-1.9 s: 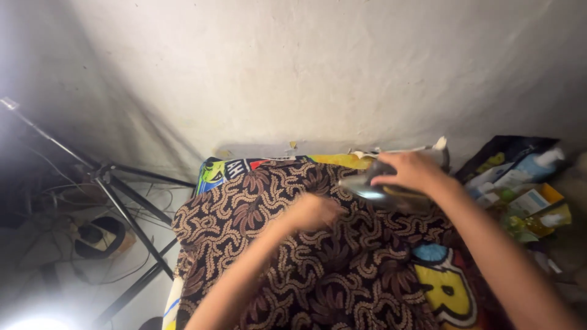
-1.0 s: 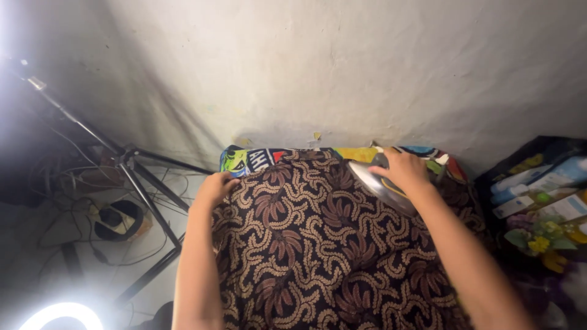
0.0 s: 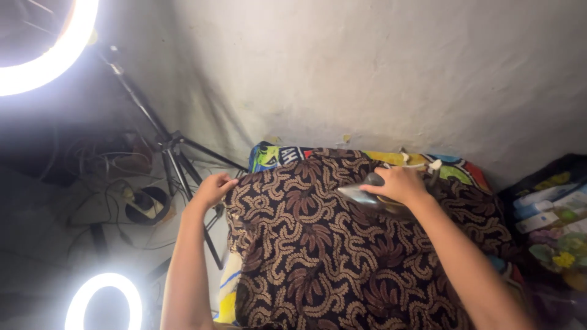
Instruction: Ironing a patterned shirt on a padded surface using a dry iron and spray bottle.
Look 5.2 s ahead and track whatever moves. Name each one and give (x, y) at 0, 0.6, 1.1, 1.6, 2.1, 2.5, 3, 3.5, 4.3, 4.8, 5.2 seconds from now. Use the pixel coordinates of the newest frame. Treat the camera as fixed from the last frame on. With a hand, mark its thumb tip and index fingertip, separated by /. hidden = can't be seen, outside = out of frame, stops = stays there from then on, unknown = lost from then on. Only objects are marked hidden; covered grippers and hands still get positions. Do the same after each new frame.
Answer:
gray and silver clothes iron: (383, 193) (305, 195) (338, 216) (411, 217) (420, 216) (420, 216) (397, 231) (409, 311) (375, 261) (316, 243) (290, 227)
brown batik patterned shirt: (341, 246) (340, 247) (344, 252) (349, 273) (351, 284) (353, 286) (351, 284) (347, 280) (349, 281) (344, 283) (343, 277)
left hand: (237, 183)/(230, 185) (228, 192)/(219, 194) (226, 190)/(218, 189) (243, 221)/(225, 225) (244, 282)/(224, 298) (238, 293)/(220, 296) (243, 271)/(229, 275) (242, 268)/(227, 271) (239, 266)/(228, 272) stops
right hand: (362, 193)/(378, 187) (277, 189)/(298, 177) (315, 216)/(331, 203) (396, 216)/(410, 196) (466, 328)/(475, 306) (458, 302)/(459, 290) (384, 224)/(403, 221) outside/(418, 304) (364, 270)/(385, 254) (298, 251)/(323, 234) (268, 226)/(293, 210)

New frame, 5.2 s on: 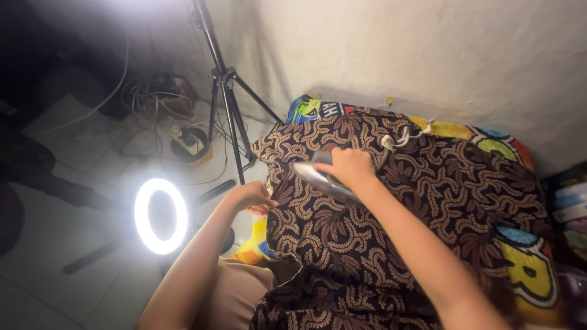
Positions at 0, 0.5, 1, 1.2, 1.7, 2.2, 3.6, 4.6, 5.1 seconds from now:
gray and silver clothes iron: (332, 180) (398, 173) (364, 215) (333, 196) (305, 199) (308, 189) (357, 220) (445, 244) (451, 171)
brown batik patterned shirt: (378, 229) (375, 228) (376, 231) (380, 230) (383, 228) (383, 228) (390, 235) (381, 223) (381, 223)
left hand: (276, 206)/(268, 209) (275, 205)/(266, 208) (269, 226)/(260, 228) (263, 228)/(259, 230) (247, 172)/(247, 176) (246, 160)/(248, 167) (267, 259)/(262, 270) (277, 222)/(265, 230) (325, 208)/(324, 178)
right hand: (314, 171)/(339, 162) (380, 158)/(407, 163) (353, 215)/(371, 203) (319, 196)/(344, 185) (289, 203)/(310, 186) (293, 192)/(315, 177) (347, 223)/(368, 210) (441, 248)/(458, 232) (439, 149)/(469, 161)

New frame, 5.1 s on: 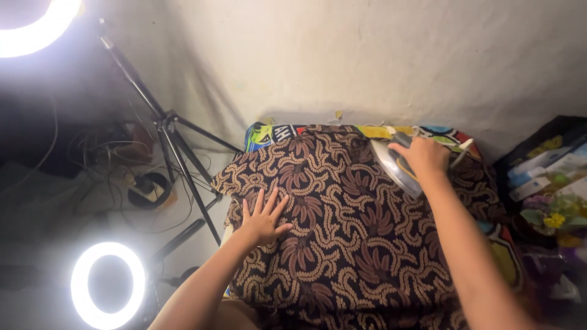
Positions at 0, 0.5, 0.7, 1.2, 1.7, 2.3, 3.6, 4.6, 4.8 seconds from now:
gray and silver clothes iron: (405, 166) (355, 176) (342, 150) (326, 154) (262, 170) (252, 184) (378, 262) (493, 132) (507, 116)
brown batik patterned shirt: (353, 234) (353, 234) (353, 234) (353, 234) (352, 222) (348, 224) (341, 235) (336, 213) (335, 209)
left hand: (292, 226)/(287, 196) (292, 226)/(287, 196) (293, 225)/(289, 196) (291, 222)/(286, 193) (240, 199)/(233, 211) (221, 196)/(208, 187) (207, 207)/(208, 192) (373, 146)/(376, 135) (380, 152)/(376, 145)
right hand: (388, 148)/(418, 155) (360, 183)/(377, 172) (345, 151)/(372, 146) (334, 145)/(359, 145) (278, 163)/(303, 154) (264, 173)/(292, 164) (389, 270)/(400, 248) (440, 143)/(465, 134) (449, 144)/(470, 134)

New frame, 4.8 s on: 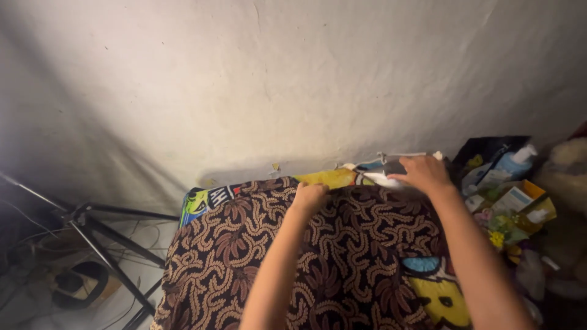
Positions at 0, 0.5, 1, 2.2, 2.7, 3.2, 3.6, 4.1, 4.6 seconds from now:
gray and silver clothes iron: (404, 172) (440, 194) (370, 194) stops
brown batik patterned shirt: (298, 266) (321, 290) outside (331, 251) (281, 92) (344, 309) (348, 294) (324, 277) (326, 272)
left hand: (329, 198)/(324, 191) (286, 247)/(291, 236) (183, 278)/(185, 257) (92, 158)/(100, 158) outside outside (182, 307)/(184, 308) (176, 257)/(175, 256) (185, 253)/(183, 261)
right hand: (389, 179)/(407, 165) (443, 204)/(449, 192) (366, 243)/(363, 233) (485, 172)/(488, 161) unknown

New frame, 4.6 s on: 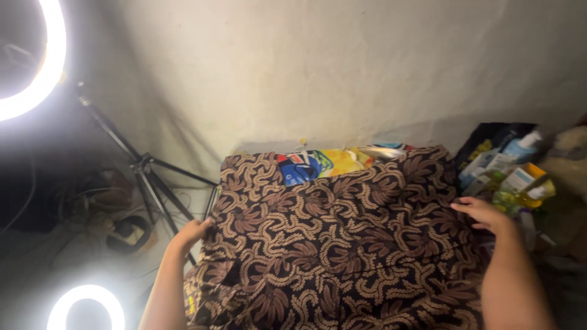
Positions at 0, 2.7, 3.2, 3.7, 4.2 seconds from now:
brown batik patterned shirt: (339, 249) (367, 191) (361, 167) (356, 176) (342, 245)
left hand: (212, 218)/(209, 227) (43, 167)/(47, 176) (113, 81)/(116, 85) (131, 230)/(134, 229) outside

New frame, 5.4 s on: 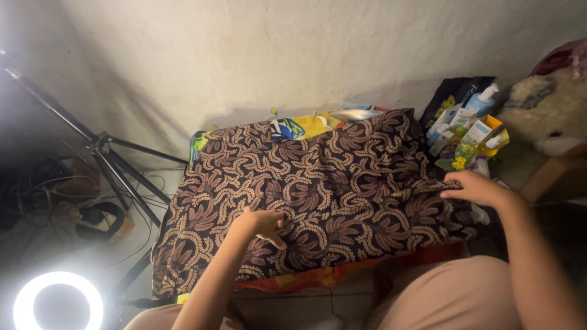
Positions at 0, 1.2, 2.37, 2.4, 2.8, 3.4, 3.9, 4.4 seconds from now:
brown batik patterned shirt: (312, 200) (298, 204) stops
left hand: (288, 248)/(281, 230) (256, 230)/(227, 213) (207, 235)/(190, 223) (203, 236)/(187, 225) (227, 235)/(197, 227) (258, 230)/(237, 215) (244, 222)/(233, 206) (245, 216)/(231, 204)
right hand: (441, 198)/(443, 184) (320, 237)/(312, 204) (224, 246)/(217, 227) (226, 242)/(219, 222) (233, 217)/(230, 195) (275, 207)/(266, 187) (403, 187)/(406, 172) (417, 183)/(428, 172)

